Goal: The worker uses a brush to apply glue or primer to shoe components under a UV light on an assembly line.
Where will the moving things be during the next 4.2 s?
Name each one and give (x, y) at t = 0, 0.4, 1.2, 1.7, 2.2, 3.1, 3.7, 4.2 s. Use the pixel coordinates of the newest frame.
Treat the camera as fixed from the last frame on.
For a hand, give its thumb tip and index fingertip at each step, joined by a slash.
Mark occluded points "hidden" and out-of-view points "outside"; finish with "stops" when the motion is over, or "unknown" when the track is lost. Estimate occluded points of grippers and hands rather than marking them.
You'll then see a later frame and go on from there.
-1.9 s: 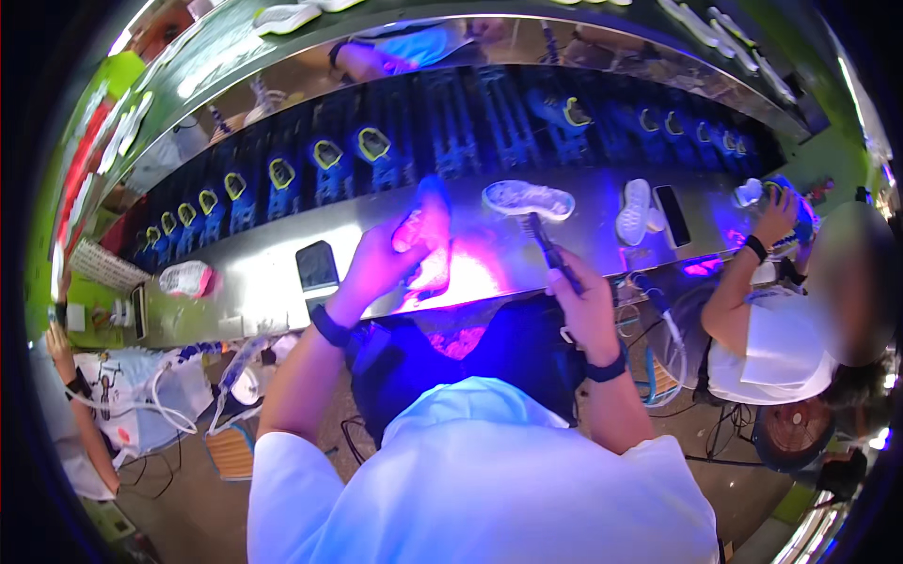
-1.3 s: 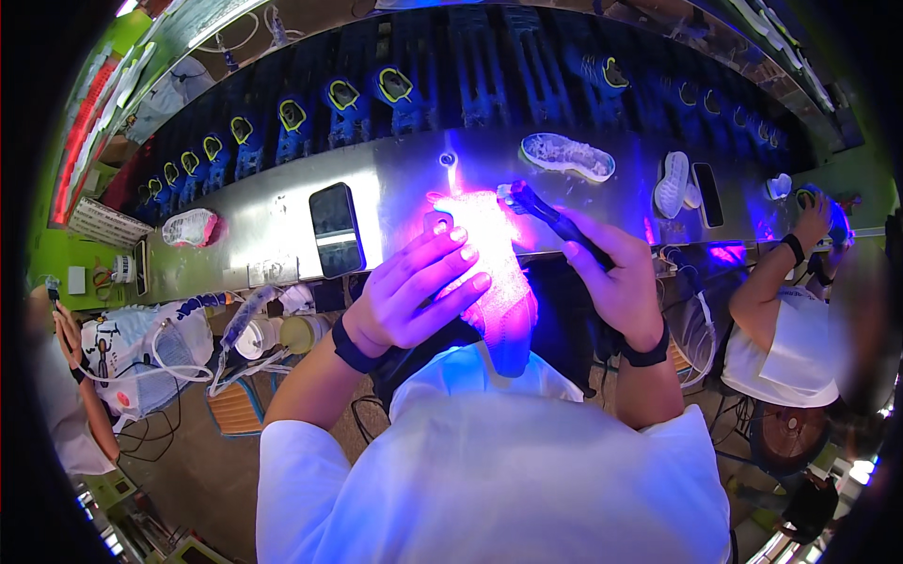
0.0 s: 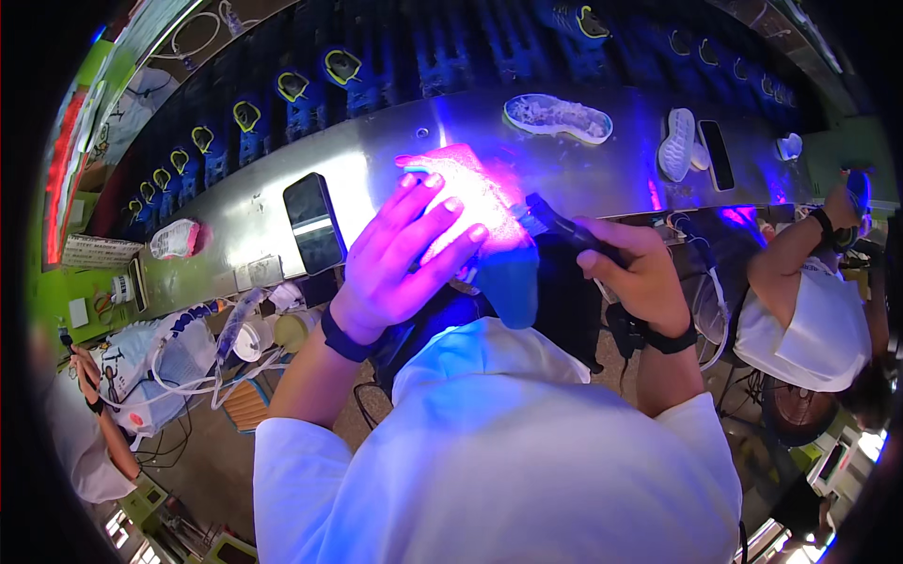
black-handled brush: (567, 230) (568, 244) (578, 237) (569, 203) (555, 195) (568, 224) (583, 229) (563, 204)
blue shoe upper with yellow-green collar: (487, 230) (461, 233) (470, 225) (463, 219) (456, 228) (494, 232) (459, 214) (470, 222)
left hand: (461, 251)/(483, 230) (434, 249)/(468, 212) (449, 252)/(458, 194) (479, 273)/(468, 204) (493, 284)/(476, 215) (491, 235)/(475, 206) (459, 192)/(473, 212) (440, 210)/(468, 231)
right hand: (583, 262)/(573, 223) (578, 275)/(566, 236) (589, 267)/(585, 228) (576, 237)/(570, 200) (570, 228)/(561, 187) (584, 254)/(574, 222) (605, 256)/(594, 218) (594, 234)/(583, 192)

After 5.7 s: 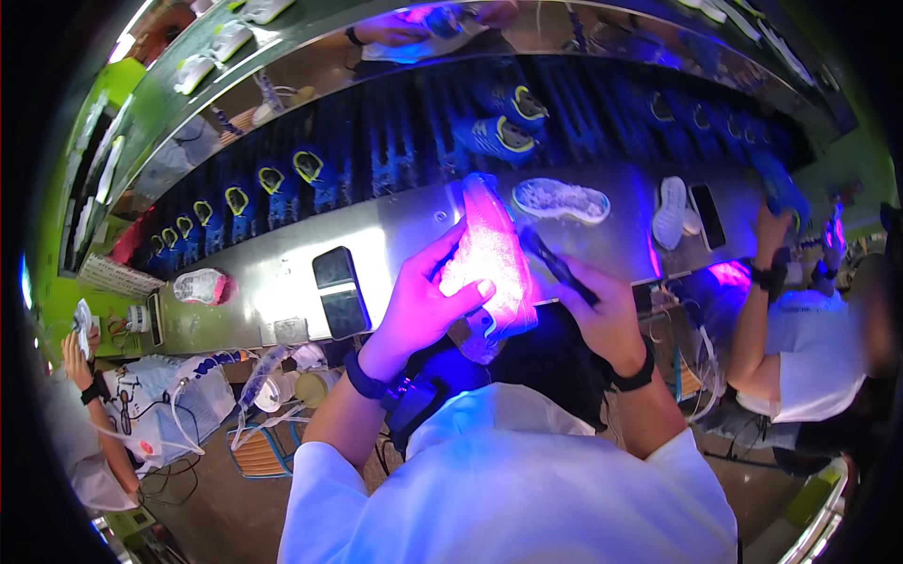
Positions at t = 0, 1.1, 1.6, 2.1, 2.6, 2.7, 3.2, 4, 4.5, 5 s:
black-handled brush: (555, 264) (600, 228) (593, 229) (588, 228) (600, 224) (602, 229) (610, 266) (575, 291) (592, 305) (604, 304)
blue shoe upper with yellow-green collar: (491, 265) (347, 155) stops
blue shoe upper with yellow-green collar: (519, 103) (519, 103) (519, 103) (536, 108) (506, 244) (517, 248) (510, 276) (527, 332) (551, 299) (556, 288)
blue shoe upper with yellow-green collar: (499, 137) (497, 143) (422, 138) (419, 140) stops
left hand: (492, 287)/(471, 223) (475, 151)/(500, 132) (414, 134)/(434, 123) (490, 111)/(510, 98) (451, 279)/(492, 274) (459, 282)/(495, 243) (493, 288)/(468, 224) (497, 336)/(523, 321) (500, 312)/(528, 292) (506, 304)/(533, 272)
right hand: (560, 292)/(563, 258) (597, 255)/(598, 231) (592, 257)/(596, 234) (586, 257)/(591, 233) (596, 249)/(598, 229) (597, 254)/(597, 234) (614, 291)/(615, 258) (587, 315)/(583, 279) (606, 329)/(594, 300) (610, 325)/(601, 298)

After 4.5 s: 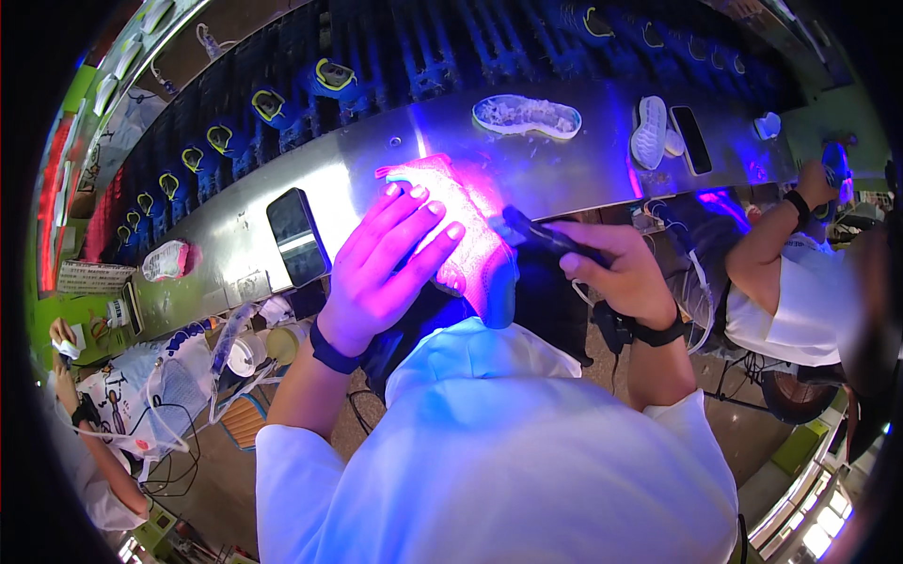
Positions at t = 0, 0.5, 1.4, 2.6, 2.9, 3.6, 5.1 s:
black-handled brush: (547, 237) (565, 235) (550, 241) (534, 206) (531, 213) (560, 228) (562, 181)
blue shoe upper with yellow-green collar: (468, 237) (477, 225) (450, 224) (460, 233) (466, 238) (469, 207) (466, 177)
left hand: (430, 253)/(457, 227) (441, 242)/(466, 202) (426, 257)/(428, 199) (471, 262)/(458, 248) (474, 255)/(470, 237) (469, 199)/(465, 196) (479, 193)/(456, 153)
right hand: (566, 266)/(550, 231) (574, 260)/(562, 227) (557, 265)/(549, 228) (549, 231)/(537, 193) (544, 242)/(533, 213) (575, 251)/(565, 219) (571, 204)/(566, 174)

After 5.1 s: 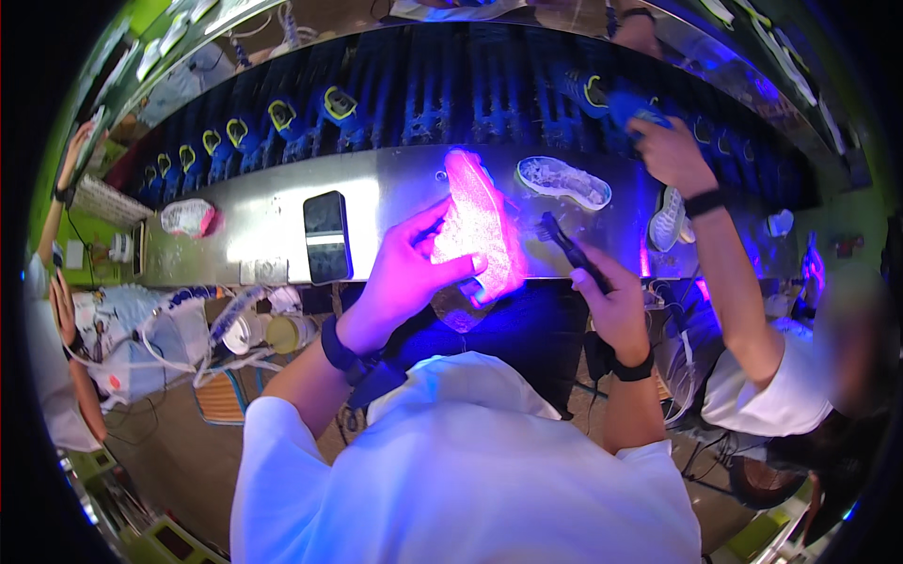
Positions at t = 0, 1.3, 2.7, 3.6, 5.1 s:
black-handled brush: (571, 251) (595, 262) (580, 199) (592, 192) (580, 205)
blue shoe upper with yellow-green collar: (477, 233) (425, 124) (315, 108) stops
blue shoe upper with yellow-green collar: (638, 111) (638, 111) (638, 111) (638, 111) (480, 88)
left hand: (485, 255)/(472, 205) (435, 119)/(412, 107) (431, 258)/(423, 228) (364, 236)/(341, 215) (465, 120)/(451, 70)
right hand: (576, 276)/(577, 245) (597, 284)/(600, 254) (577, 222)/(580, 209) (587, 215)/(585, 210) (572, 231)/(574, 212)

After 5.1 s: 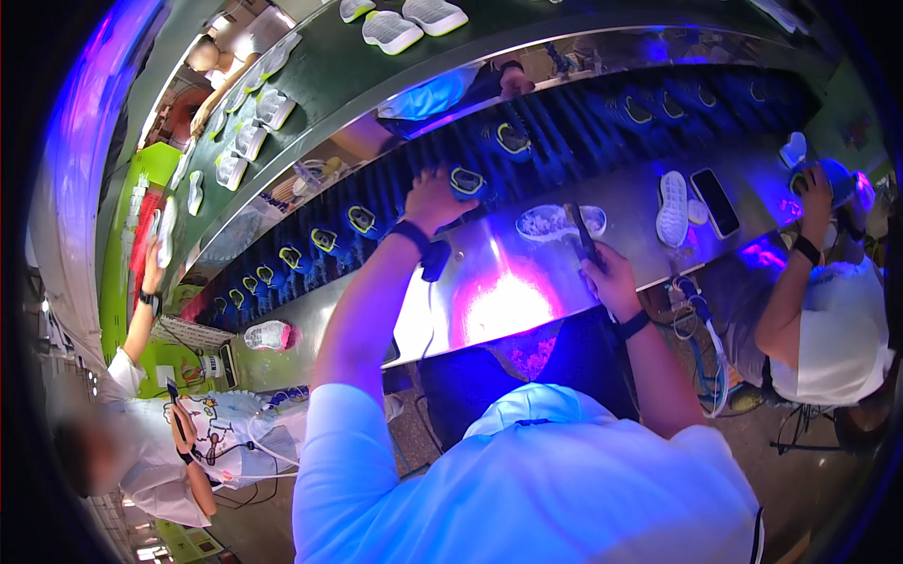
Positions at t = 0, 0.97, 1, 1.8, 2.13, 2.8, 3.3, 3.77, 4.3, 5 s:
black-handled brush: (586, 240) (594, 245) (592, 245) (595, 237) (590, 247) (570, 300) (566, 311) (586, 340) (580, 317) (578, 325)
blue shoe upper with yellow-green collar: (509, 138) (509, 138) (509, 138) (485, 275) (472, 292) (465, 359) (493, 356) (492, 334) (498, 316) (494, 313)
blue shoe upper with yellow-green collar: (463, 183) (403, 195) (402, 194) (389, 233) stops
left hand: (472, 203)/(446, 165) (459, 185)/(438, 146) (467, 180)/(450, 141) (479, 285)/(504, 277) (490, 300)/(467, 267) (479, 354)/(478, 335) (498, 362)/(511, 350) (494, 346)/(507, 330) (490, 335)/(506, 308) (492, 335)/(493, 294)
right hand: (586, 264)/(584, 247) (592, 266)/(591, 250) (591, 267)/(591, 251) (595, 261)/(593, 248) (594, 273)/(593, 253) (581, 323)/(573, 291) (577, 335)/(569, 302) (592, 355)/(582, 330) (591, 337)/(581, 311) (586, 347)/(579, 324)

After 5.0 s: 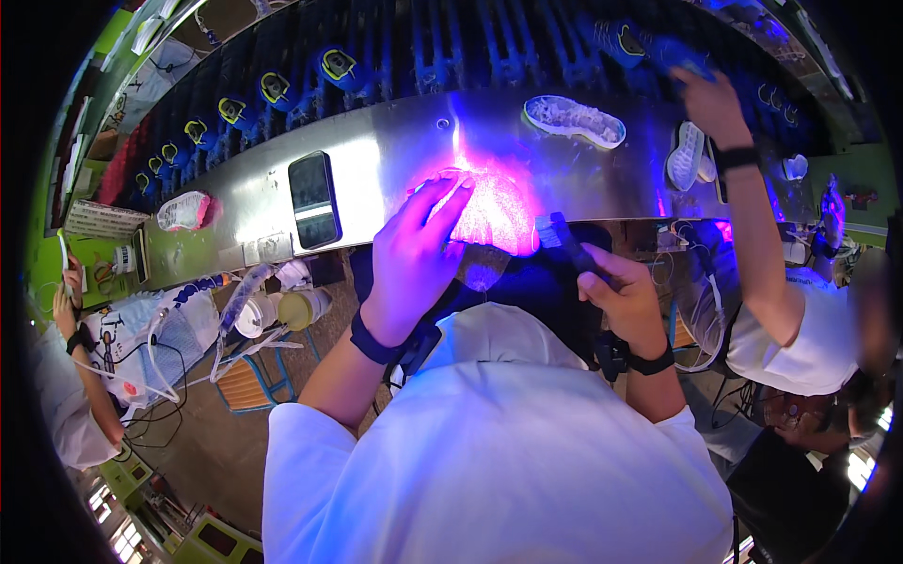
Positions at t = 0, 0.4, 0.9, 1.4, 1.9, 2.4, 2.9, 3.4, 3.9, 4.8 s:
black-handled brush: (573, 248) (576, 234) (570, 199) (563, 202) (563, 203) (597, 243) (561, 212) (561, 215) (553, 173) (619, 160)
blue shoe upper with yellow-green collar: (491, 214) (485, 217) (496, 224) (496, 226) (501, 228) (501, 202) (479, 221) (482, 228) (483, 187) (362, 54)
left hand: (458, 238)/(473, 184) (458, 248)/(465, 191) (498, 269)/(489, 216) (504, 258)/(495, 225) (504, 238)/(500, 221) (505, 205)/(499, 196) (445, 201)/(477, 212) (461, 231)/(508, 242) (471, 201)/(482, 163) (402, 43)/(392, 36)
right hand: (580, 280)/(572, 247) (590, 259)/(586, 221) (581, 229)/(575, 195) (575, 228)/(567, 195) (575, 226)/(571, 193) (606, 269)/(596, 236) (596, 238)/(579, 202) (573, 242)/(562, 202) (564, 204)/(563, 172) (613, 182)/(614, 167)

